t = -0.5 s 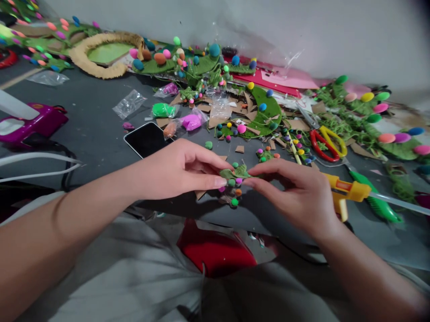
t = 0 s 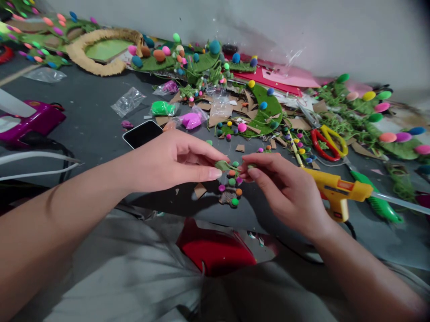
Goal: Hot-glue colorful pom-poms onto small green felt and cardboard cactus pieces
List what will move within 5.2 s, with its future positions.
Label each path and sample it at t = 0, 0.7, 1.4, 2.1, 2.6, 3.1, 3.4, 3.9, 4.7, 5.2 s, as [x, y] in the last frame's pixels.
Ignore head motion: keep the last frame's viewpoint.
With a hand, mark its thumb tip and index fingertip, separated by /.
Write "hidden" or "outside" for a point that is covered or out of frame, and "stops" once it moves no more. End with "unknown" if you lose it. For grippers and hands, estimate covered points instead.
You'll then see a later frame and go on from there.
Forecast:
green clay lump: [209, 143] [209, 143] [209, 143] [209, 143] [209, 143] [210, 142] [212, 134] [247, 176] [243, 181] [248, 171]
small olive-green clay piece: [250, 168] [250, 174] [253, 189] [256, 204] [256, 205] [258, 205] [258, 196] [259, 182] hidden hidden
left hand: [219, 177]/[233, 165] [198, 141]/[202, 142] [191, 115]/[188, 122] [200, 121]/[191, 126] [204, 134]/[199, 136] [214, 147]/[217, 145] [214, 140]/[218, 137] [260, 191]/[253, 173] [249, 179]/[247, 161] [250, 177]/[246, 177]
right hand: [252, 174]/[242, 163] [255, 177]/[249, 167] [254, 192]/[241, 183] [246, 212]/[251, 213] [245, 213]/[251, 214] [246, 214]/[253, 214] [249, 207]/[255, 210] [250, 186]/[253, 174] [245, 188]/[244, 174] [256, 174]/[256, 177]

